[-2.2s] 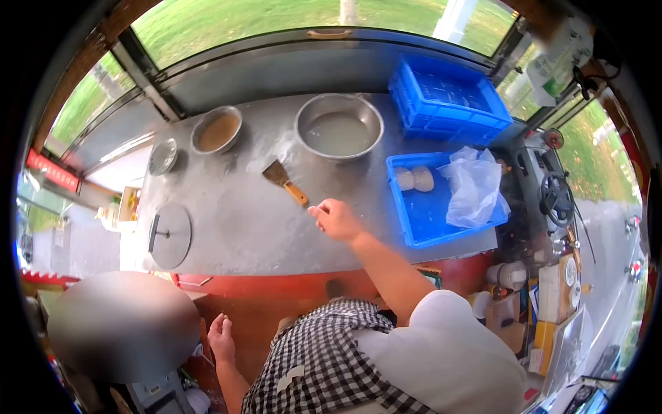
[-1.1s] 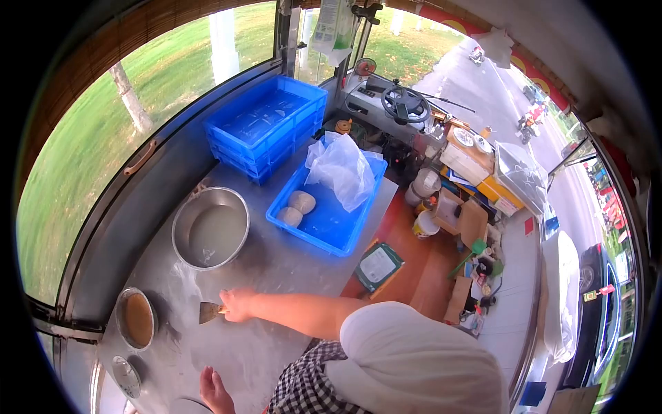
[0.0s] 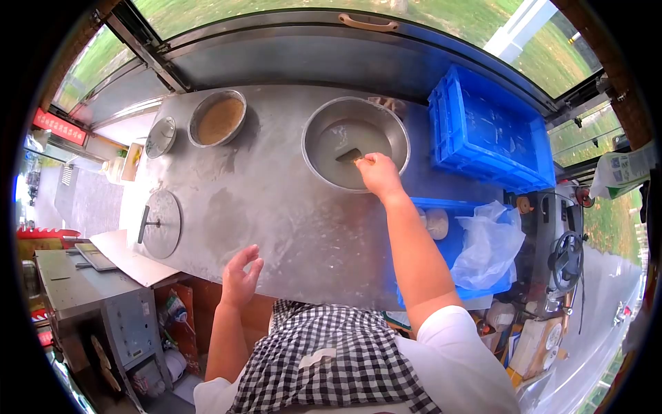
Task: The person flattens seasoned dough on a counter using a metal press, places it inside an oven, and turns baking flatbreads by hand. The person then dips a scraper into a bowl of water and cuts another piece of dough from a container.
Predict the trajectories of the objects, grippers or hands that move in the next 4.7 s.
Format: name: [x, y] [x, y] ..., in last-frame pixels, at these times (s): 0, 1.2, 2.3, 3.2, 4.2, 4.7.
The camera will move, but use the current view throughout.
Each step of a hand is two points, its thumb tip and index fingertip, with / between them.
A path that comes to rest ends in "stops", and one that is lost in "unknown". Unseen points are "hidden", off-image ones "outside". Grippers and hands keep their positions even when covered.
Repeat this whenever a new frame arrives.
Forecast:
metal scraper with wooden handle: [356, 158] [471, 255] [469, 214] [463, 210] [482, 215] [470, 213]
left hand: [259, 261]/[254, 249] [423, 242]/[430, 228] [424, 236]/[428, 224] [426, 233]/[427, 224] unknown
right hand: [358, 160]/[366, 157] [467, 255]/[470, 255] [463, 220]/[466, 218] [455, 217]/[458, 215] [489, 218]/[485, 221] [464, 224]/[469, 223]

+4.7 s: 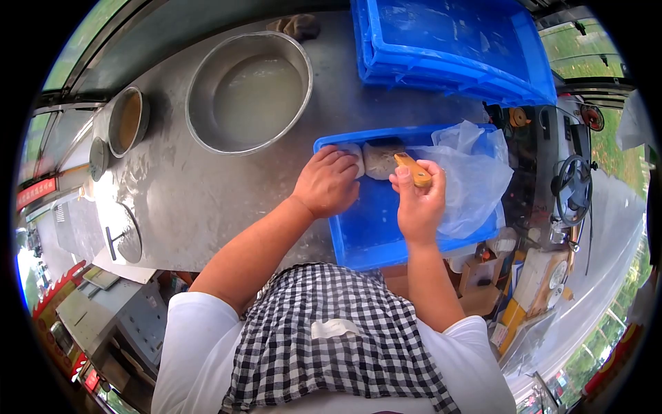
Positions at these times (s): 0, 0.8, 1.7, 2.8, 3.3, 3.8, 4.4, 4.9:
metal scraper with wooden handle: [398, 158] [437, 170] [412, 160] [393, 144] [324, 94] [275, 77] [263, 88] [277, 120]
piece of white dough: [381, 161] [381, 161] [379, 159] [247, 94] [243, 92] [245, 92] [239, 99] [158, 164]
left hand: [354, 185]/[356, 171] [355, 185]/[363, 164] [357, 187]/[370, 159] [250, 97]/[245, 87] [230, 102]/[224, 81] [230, 86]/[226, 82] [223, 73]/[247, 79] [146, 170]/[157, 157]
right hand: [402, 169]/[415, 164] [453, 177]/[455, 167] [431, 159]/[427, 154] [426, 164]/[423, 151] [340, 95]/[343, 88] [281, 69]/[288, 68] [274, 81]/[274, 78] [295, 123]/[297, 115]

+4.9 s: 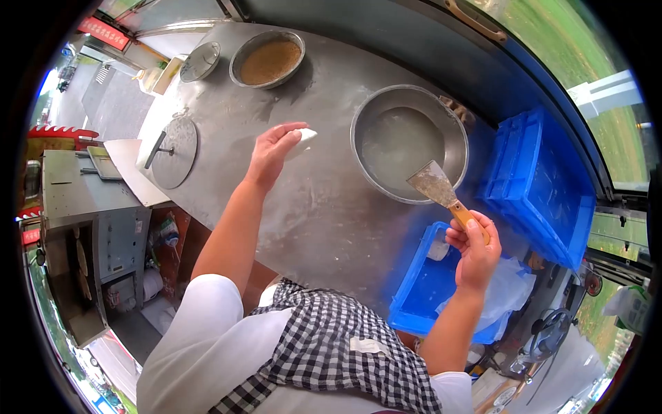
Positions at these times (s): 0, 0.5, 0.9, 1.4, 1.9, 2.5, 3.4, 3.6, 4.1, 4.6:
metal scraper with wooden handle: [450, 201] [378, 186] [340, 198] [340, 185] stops
piece of white dough: [303, 136] [260, 178] [258, 179] [260, 184] [250, 187] [233, 176] [257, 177] stops
left hand: [300, 134]/[309, 129] [274, 169]/[265, 145] [276, 188]/[278, 161] [276, 198]/[279, 170] [227, 186]/[218, 164] [220, 187]/[215, 168] stops
right hand: [473, 220]/[470, 212] [395, 205]/[396, 195] [348, 214]/[352, 206] [341, 203]/[350, 195] [244, 185]/[247, 159] [215, 182]/[227, 169] [286, 44]/[284, 48] [256, 46]/[249, 52] [259, 154]/[256, 163] [251, 161]/[247, 168]

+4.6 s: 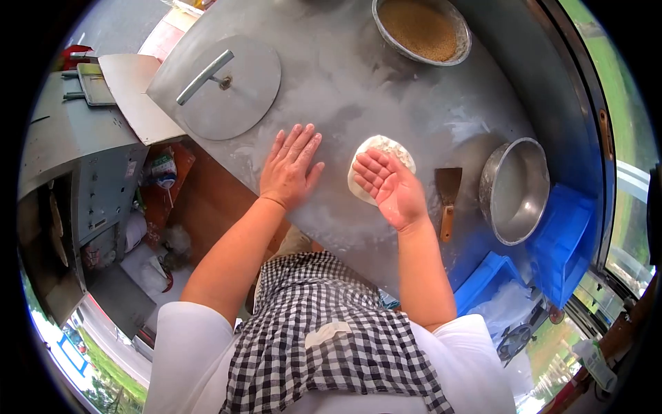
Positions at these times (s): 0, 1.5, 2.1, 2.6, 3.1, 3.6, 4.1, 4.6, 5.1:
piece of white dough: [381, 170] [388, 182] [388, 185] [384, 179] [383, 179] [381, 183] [382, 184] [384, 179] [382, 178]
left hand: [315, 164]/[314, 137] [386, 215]/[405, 189] [369, 206]/[381, 170] [335, 190]/[341, 154] [325, 197]/[327, 163] [365, 215]/[373, 184] [381, 244]/[401, 208] [407, 221]/[423, 188] [390, 184]/[397, 149]
right hand: [388, 153]/[367, 153] [426, 174]/[412, 171] [403, 179]/[405, 160] [357, 184]/[380, 149] [338, 186]/[357, 148] [403, 190]/[407, 169] [448, 201]/[437, 192] [455, 195]/[448, 187] [443, 179]/[424, 174]

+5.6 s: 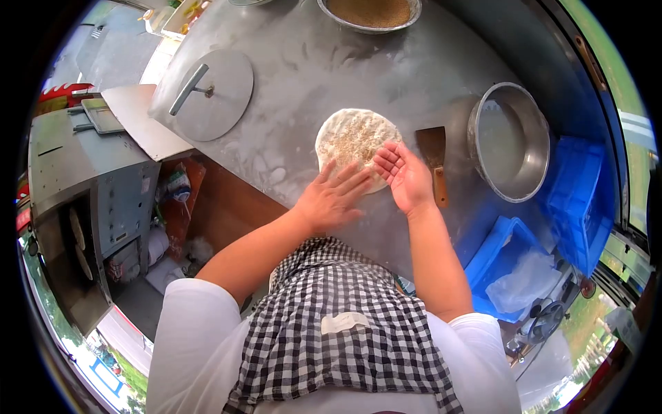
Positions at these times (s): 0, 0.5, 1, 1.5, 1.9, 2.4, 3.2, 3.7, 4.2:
metal scraper with wooden handle: [437, 166] [437, 166] [437, 166] [437, 166] [437, 166] [437, 166] [435, 164] [437, 165] [498, 68]
left hand: [359, 214]/[370, 177] [340, 182]/[334, 140] [299, 153]/[283, 122] [274, 173]/[261, 149] [244, 170]/[231, 152] [208, 141]/[187, 126] [199, 96]/[186, 85] [195, 95]/[184, 83] [193, 95]/[183, 83]
right hand: [404, 145]/[388, 145] [405, 143]/[388, 142] [403, 145]/[389, 144] [500, 140]/[505, 137] [448, 124]/[446, 120] [387, 135]/[386, 124] [430, 184]/[445, 168] [436, 188]/[444, 183] [517, 70]/[519, 70]

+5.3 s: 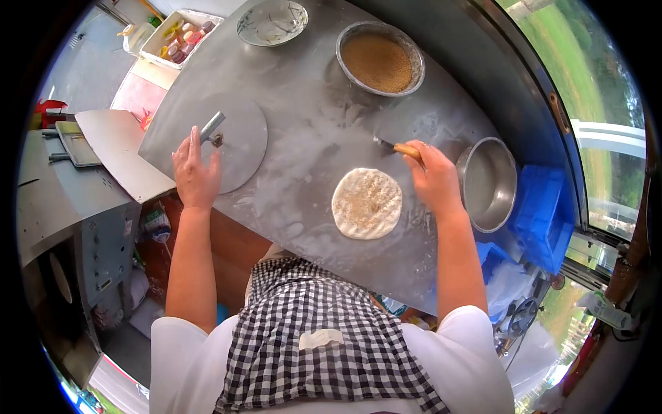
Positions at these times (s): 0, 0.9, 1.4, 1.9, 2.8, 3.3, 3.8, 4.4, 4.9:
metal scraper with wooden handle: [395, 147] [449, 172] [449, 170] [459, 144] [387, 165] [396, 184] [438, 211] [443, 219] [443, 219]
round metal press with handle: [220, 142] [220, 142] [220, 142] [220, 142] [220, 142] [220, 142] [224, 138] [377, 206] [379, 206]
left hand: [212, 152]/[194, 126] [214, 153]/[196, 127] [214, 153]/[196, 128] [213, 153]/[195, 128] [215, 151]/[195, 127] [214, 150]/[195, 127] [213, 135]/[203, 131] [378, 207]/[375, 200] [367, 174]/[362, 164]
right hand: [408, 155]/[412, 142] [454, 179]/[461, 172] [454, 180]/[460, 172] [464, 146]/[469, 141] [404, 176]/[402, 160] [415, 203]/[414, 186] [433, 242]/[438, 227] [435, 249]/[445, 237] [418, 224]/[426, 210]

